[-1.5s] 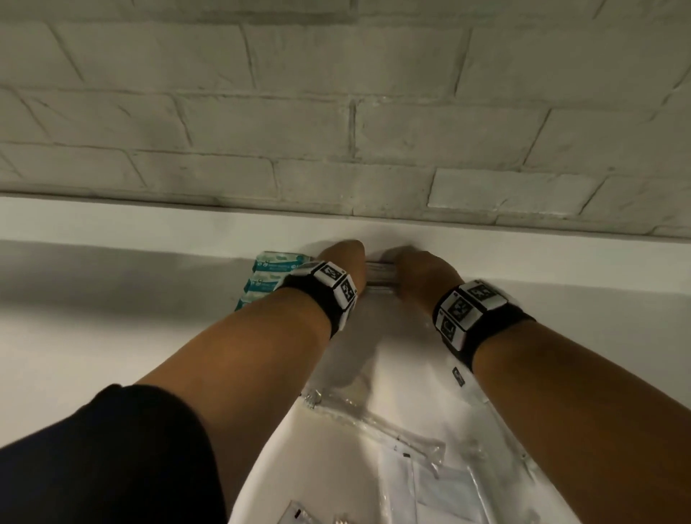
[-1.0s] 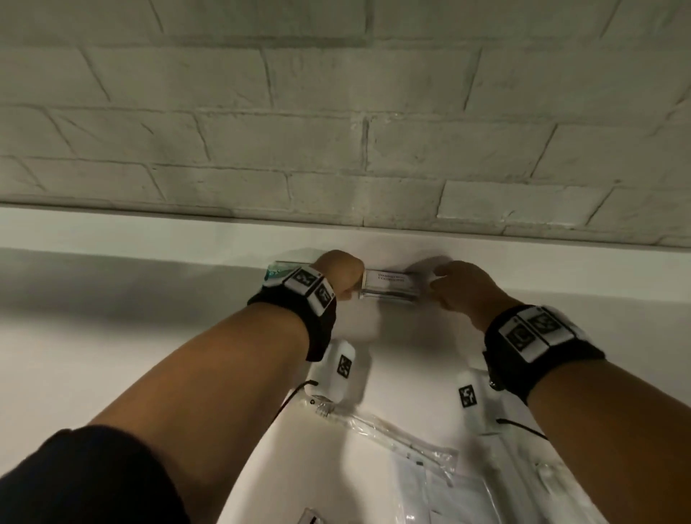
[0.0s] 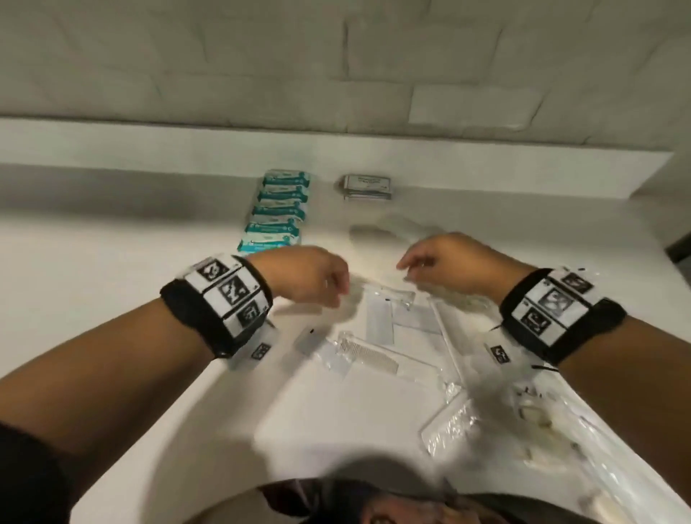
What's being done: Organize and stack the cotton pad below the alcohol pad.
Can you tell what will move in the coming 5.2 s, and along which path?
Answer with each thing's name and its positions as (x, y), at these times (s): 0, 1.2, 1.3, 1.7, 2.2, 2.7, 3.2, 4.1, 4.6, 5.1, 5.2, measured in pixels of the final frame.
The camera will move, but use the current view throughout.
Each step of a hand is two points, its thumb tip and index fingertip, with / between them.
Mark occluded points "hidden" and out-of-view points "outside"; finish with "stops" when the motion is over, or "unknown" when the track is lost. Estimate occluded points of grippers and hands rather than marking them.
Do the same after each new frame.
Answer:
bunch of white cotton pad packets: (383, 321) (382, 328) (383, 330) (381, 349) (394, 349) (405, 366) (386, 375) (388, 379) (396, 333) (319, 304) (316, 303)
left hand: (339, 301)/(348, 291) (384, 336)/(392, 300) (379, 339)/(390, 309) (376, 378)/(373, 339) (395, 377)/(399, 341) (409, 390)/(399, 342) (383, 398)/(360, 360) (387, 411)/(366, 358) (379, 313)/(414, 321) (319, 303)/(325, 280) (315, 300)/(324, 276)
right hand: (410, 272)/(399, 267) (502, 430)/(478, 395) (500, 404)/(485, 381) (494, 382)/(514, 343) (550, 336)/(555, 341) (541, 422)/(562, 430) (523, 415)/(517, 408) (528, 333)/(535, 329) (410, 334)/(415, 316) (363, 328)/(343, 293) (346, 329)/(339, 298)

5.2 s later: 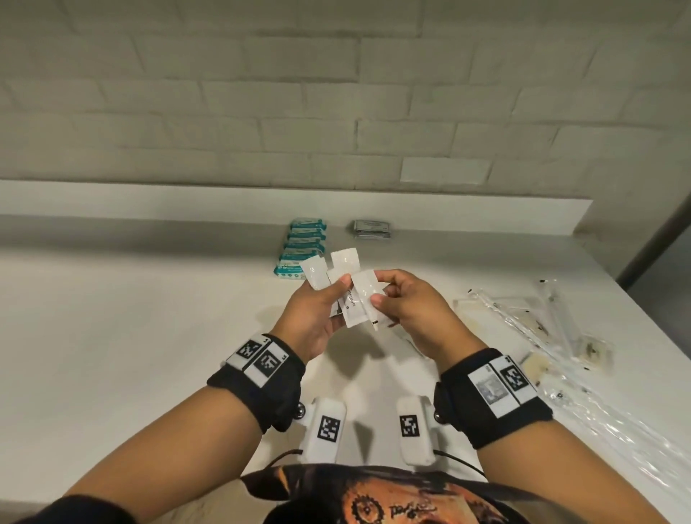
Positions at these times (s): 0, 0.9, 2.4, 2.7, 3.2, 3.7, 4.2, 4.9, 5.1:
bunch of white cotton pad packets: (347, 286) (331, 289) (339, 280) (338, 280) (367, 280) (352, 292) (308, 273) (322, 300) (324, 269)
left hand: (348, 280)/(351, 269) (335, 279)/(348, 278) (324, 274)/(332, 275) (342, 278)/(350, 288) (325, 260)/(337, 286) (342, 288)/(341, 287) (328, 262)/(328, 259) (346, 268)/(354, 278) (320, 241)/(327, 251)
right hand: (370, 299)/(364, 279) (341, 300)/(359, 264) (363, 292)/(353, 272) (337, 282)/(332, 263) (361, 283)/(355, 268) (355, 298)/(358, 274) (316, 301)/(357, 228) (316, 322)/(303, 233) (319, 286)/(345, 238)

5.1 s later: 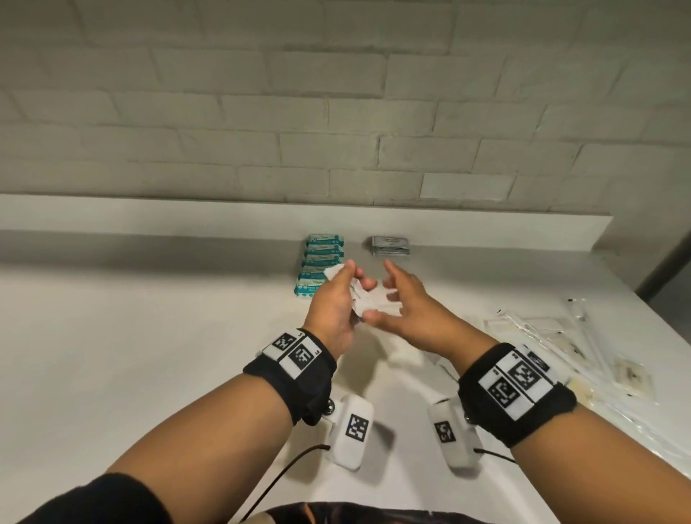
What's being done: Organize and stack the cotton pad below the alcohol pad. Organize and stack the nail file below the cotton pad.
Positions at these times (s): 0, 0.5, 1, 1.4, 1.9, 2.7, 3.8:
bunch of white cotton pad packets: (362, 294) (389, 274) (395, 267) (399, 263) (400, 260) (394, 266) (394, 266)
left hand: (354, 263)/(364, 275) (385, 245)/(378, 257) (388, 269)/(385, 268) (385, 271)/(384, 269) (389, 277)/(387, 258) (426, 355)/(420, 349) (507, 364)/(491, 333)
right hand: (359, 313)/(380, 259) (394, 273)/(390, 274) (395, 258)/(397, 265) (406, 280)/(405, 268) (406, 278)/(404, 252) (492, 389)/(463, 361) (663, 421)/(641, 407)

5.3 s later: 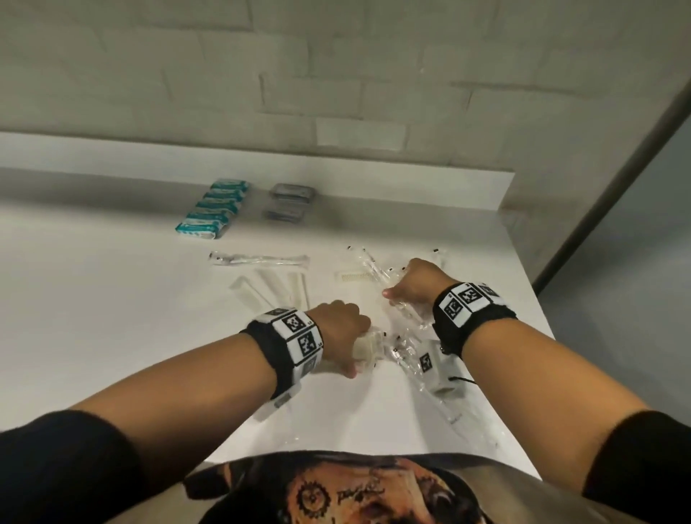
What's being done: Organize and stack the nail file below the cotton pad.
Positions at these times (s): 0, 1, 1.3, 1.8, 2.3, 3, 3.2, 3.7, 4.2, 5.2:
bunch of wrapped beige nail files: (368, 346) (263, 215) (220, 211) (114, 213) (56, 219) (70, 223) (69, 227) (71, 226) (90, 237) (82, 229)
left hand: (357, 371)/(362, 332) (278, 228)/(284, 208) (224, 216)/(237, 205) (124, 218)/(133, 200) (67, 225)/(76, 205) (76, 230)/(85, 219) (73, 233)/(83, 221) (81, 228)/(71, 218) (98, 243)/(87, 226) (73, 235)/(89, 218)
right hand: (381, 295)/(404, 284) (273, 215)/(288, 216) (251, 212)/(255, 214) (150, 206)/(135, 189) (85, 214)/(86, 215) (165, 291)/(164, 294) (87, 223)/(93, 223) (105, 227)/(87, 232) (98, 236)/(107, 238) (87, 231)/(95, 230)

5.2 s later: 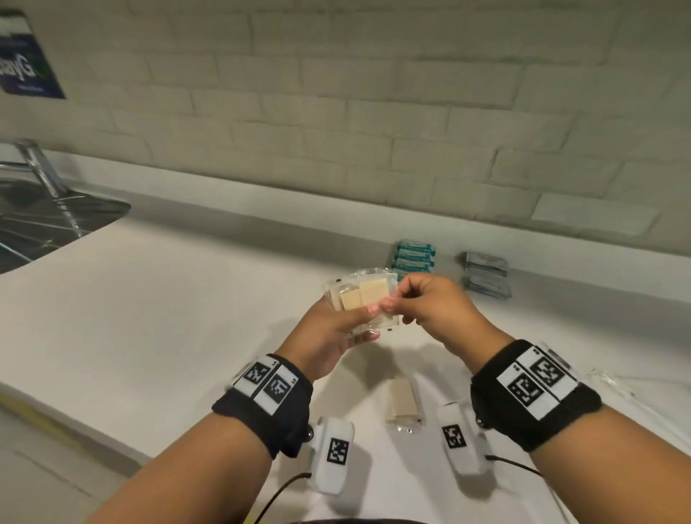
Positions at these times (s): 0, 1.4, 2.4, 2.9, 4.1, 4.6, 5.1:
bunch of wrapped beige nail files: (364, 296) (356, 302) (406, 397) (406, 400) (405, 400) (407, 399) (406, 375)
left hand: (379, 307)/(382, 288) (366, 305)/(376, 298) (356, 273)/(360, 282) (328, 292)/(359, 301) (387, 335)/(386, 327) (395, 388)/(391, 401) (406, 394)/(402, 387)
right hand: (379, 302)/(392, 303) (375, 304)/(378, 304) (405, 299)/(403, 302) (396, 362)/(392, 350) (402, 309)/(406, 308) (399, 355)/(413, 340) (416, 398)/(420, 391)

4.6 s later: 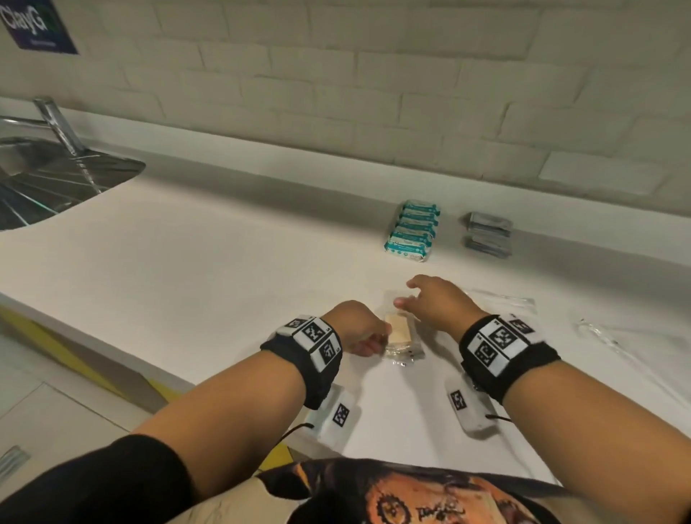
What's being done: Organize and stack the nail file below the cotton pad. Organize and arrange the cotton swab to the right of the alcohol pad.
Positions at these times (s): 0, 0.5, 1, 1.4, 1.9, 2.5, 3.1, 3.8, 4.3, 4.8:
bunch of wrapped beige nail files: (401, 335) (401, 315) (405, 324) (404, 327) (461, 271) (483, 263) stops
long cotton swab in clear wrapper: (491, 298) (491, 298) (491, 298) (491, 298) (491, 298) (491, 298) (491, 298) (463, 317) (594, 418) (688, 394)
left hand: (391, 328)/(387, 339) (401, 334)/(397, 329) (398, 339)/(391, 291) (404, 337)/(400, 304) (458, 286)/(459, 275) (479, 265)/(472, 272) (483, 249)/(470, 255) (432, 329)/(426, 319) (543, 443)/(553, 398) (673, 390)/(631, 375)
right hand: (396, 300)/(410, 289) (410, 336)/(414, 332) (414, 345)/(419, 318) (412, 342)/(417, 327) (457, 290)/(455, 283) (486, 266)/(488, 271) (518, 262)/(529, 265) (622, 377)/(617, 344) outside outside

